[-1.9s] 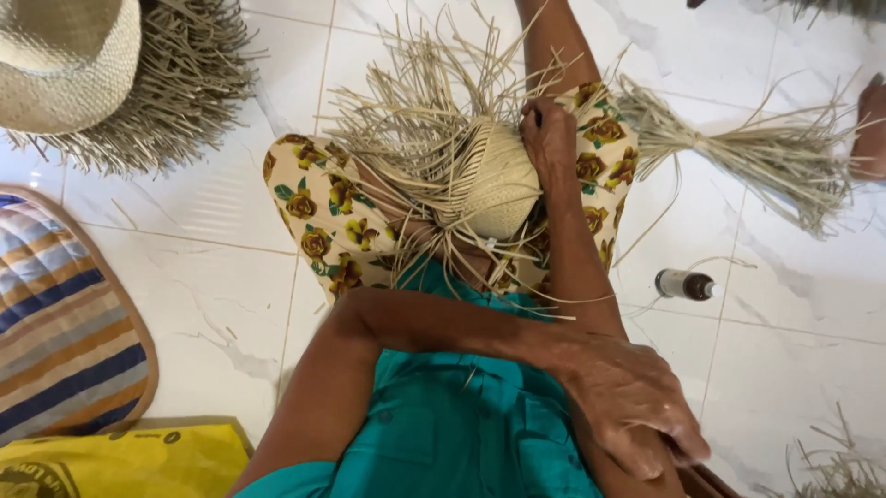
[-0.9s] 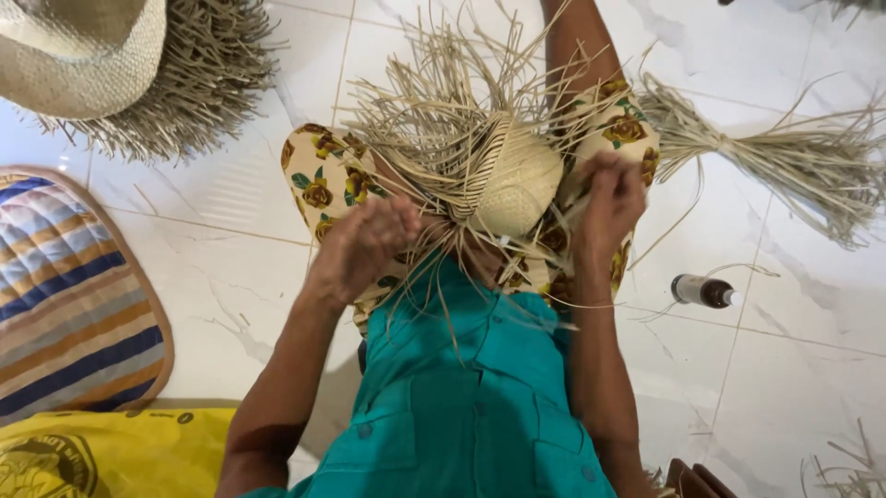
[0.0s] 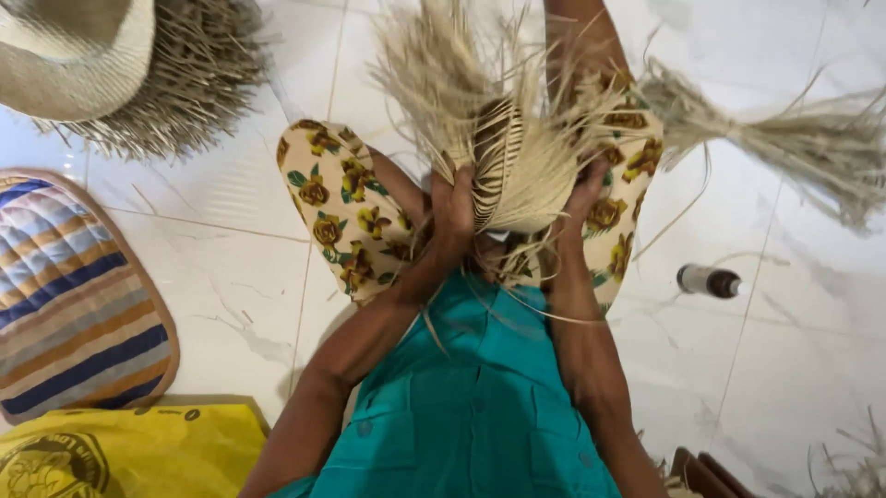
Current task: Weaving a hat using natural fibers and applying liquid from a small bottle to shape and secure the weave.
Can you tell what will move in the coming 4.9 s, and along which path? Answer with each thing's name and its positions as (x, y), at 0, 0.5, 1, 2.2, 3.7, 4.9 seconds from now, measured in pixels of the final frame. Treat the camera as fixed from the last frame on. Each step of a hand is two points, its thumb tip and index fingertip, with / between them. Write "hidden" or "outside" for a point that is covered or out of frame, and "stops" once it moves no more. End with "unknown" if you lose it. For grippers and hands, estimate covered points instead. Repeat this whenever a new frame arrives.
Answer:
partly woven straw hat: (515, 166) (499, 170) (507, 167) (512, 188) (500, 188) (492, 183)
left hand: (471, 163)/(450, 154) (454, 167)/(456, 155) (460, 158)/(462, 144) (485, 200)/(479, 171) (470, 170)/(486, 151) (502, 122)/(494, 128)
right hand: (598, 158)/(582, 145) (599, 157)/(584, 148) (577, 151)/(551, 134) (644, 290)/(630, 274) (525, 327)/(506, 292) (517, 195)/(507, 178)

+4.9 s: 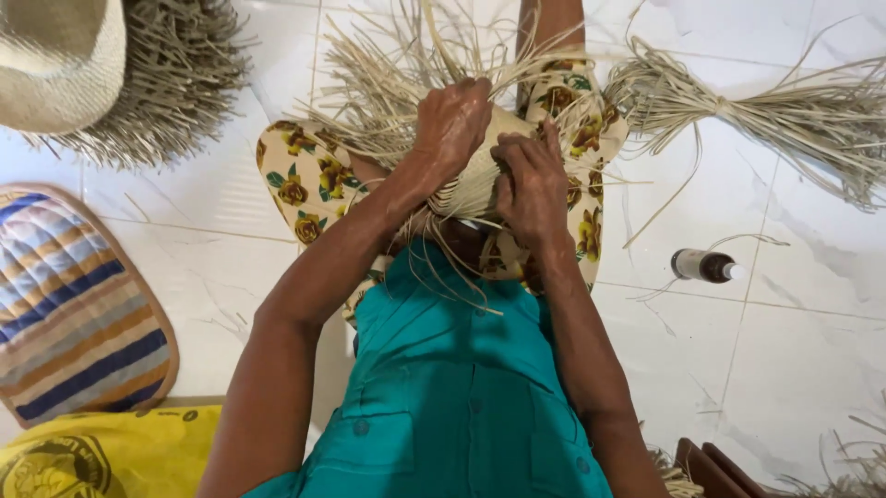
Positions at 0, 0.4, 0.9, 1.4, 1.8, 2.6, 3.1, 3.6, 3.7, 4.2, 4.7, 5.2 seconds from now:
partly woven straw hat: (482, 160) (473, 174) (468, 171) (474, 156) (475, 155) (478, 150) (477, 156) stops
left hand: (488, 96)/(480, 103) (479, 118)/(468, 109) (474, 140)/(458, 109) (454, 174)/(454, 173) (452, 174)/(451, 177) (461, 177)/(457, 166) (457, 181)/(456, 174) (447, 166)/(440, 168) (446, 176)/(457, 169) (446, 163)/(442, 168) (201, 7)/(194, 20) (452, 178)/(460, 165)
right hand: (506, 172)/(494, 155) (499, 124)/(491, 117) (497, 124)/(493, 133) (475, 177)/(475, 178) (493, 176)/(473, 166) (484, 193)/(473, 196) (498, 183)/(474, 166) (491, 184)/(494, 159) (493, 187)/(521, 152) (474, 192)/(477, 158) (495, 200)/(500, 168) (495, 225)/(476, 225)

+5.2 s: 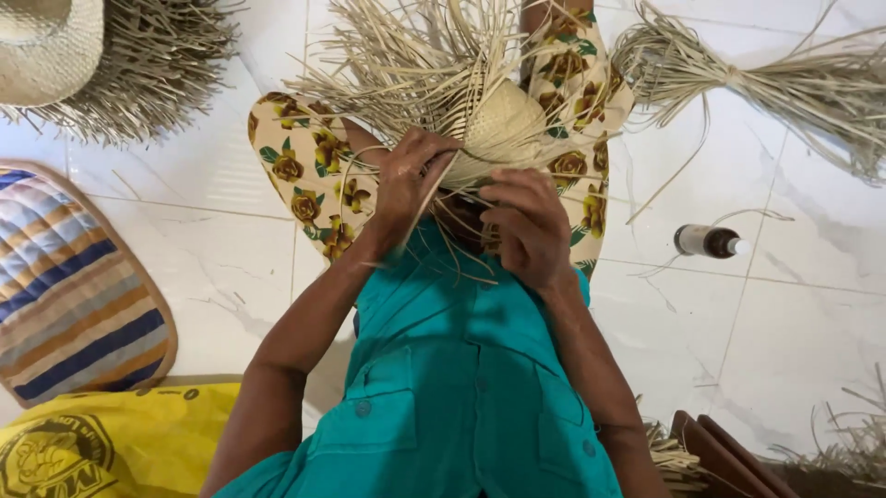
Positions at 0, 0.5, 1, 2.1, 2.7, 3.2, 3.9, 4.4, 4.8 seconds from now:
left hand: (454, 152)/(462, 138) (452, 150)/(469, 146) (465, 151)/(463, 148) (471, 140)/(469, 135) (472, 141)/(463, 126) (464, 137)/(472, 135) (469, 142)/(477, 134) (472, 144)/(469, 130) (464, 137)/(462, 132)
right hand: (500, 203)/(479, 203) (472, 186)/(448, 183) (485, 140)/(487, 143) (486, 132)/(494, 136) (517, 145)/(483, 131) (474, 155)/(458, 151) (481, 138)/(474, 134) (481, 138)/(487, 134) (532, 117)/(522, 116)

